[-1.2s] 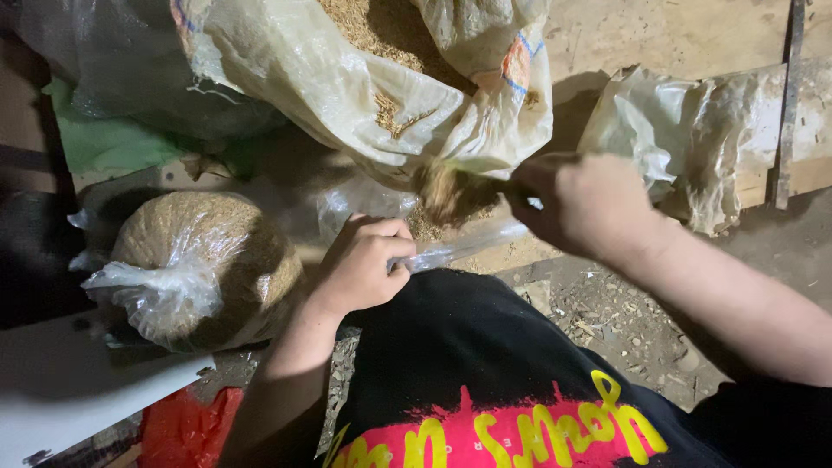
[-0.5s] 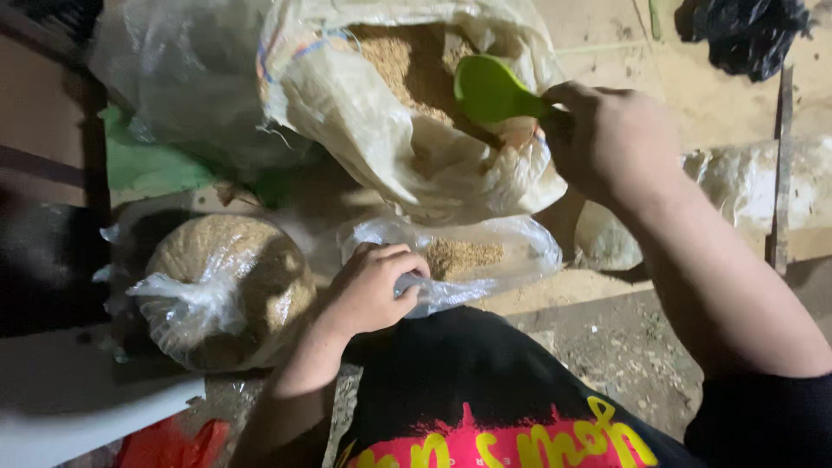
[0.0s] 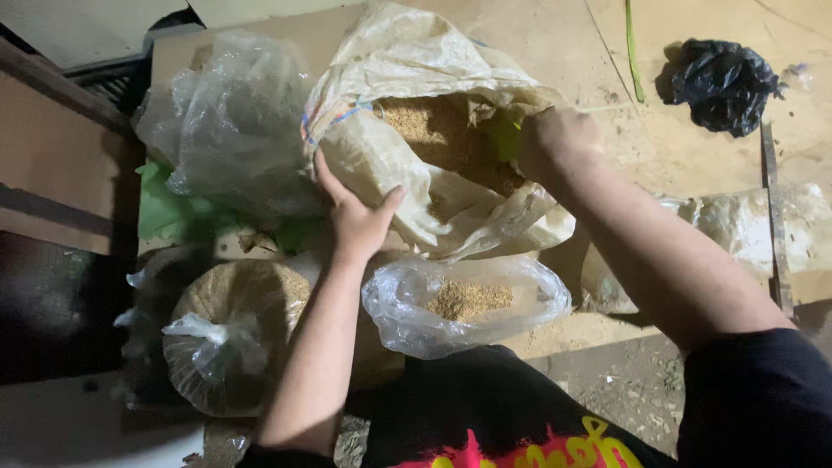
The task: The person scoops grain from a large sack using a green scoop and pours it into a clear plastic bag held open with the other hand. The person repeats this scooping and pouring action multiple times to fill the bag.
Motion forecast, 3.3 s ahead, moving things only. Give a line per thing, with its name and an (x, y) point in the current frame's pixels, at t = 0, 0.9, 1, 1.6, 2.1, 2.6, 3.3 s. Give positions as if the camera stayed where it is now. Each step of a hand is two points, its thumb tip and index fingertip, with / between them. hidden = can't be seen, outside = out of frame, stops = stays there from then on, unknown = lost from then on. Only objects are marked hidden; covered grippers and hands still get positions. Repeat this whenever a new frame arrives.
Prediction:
green plastic scoop: (504, 134) hidden hidden (451, 123) (462, 112) (483, 116) (462, 243)
left hand: (401, 193)/(321, 157) (396, 196)/(385, 164) (397, 196)/(386, 164) (437, 298)/(430, 263) (433, 319)/(439, 324) (422, 306)/(438, 308) (436, 304)/(443, 300)
right hand: (522, 143)/(531, 142) (444, 163)/(456, 170) (446, 163)/(454, 168) (473, 136)/(478, 141) (497, 122)/(497, 128) (528, 127)/(524, 136) (502, 253)/(501, 241)

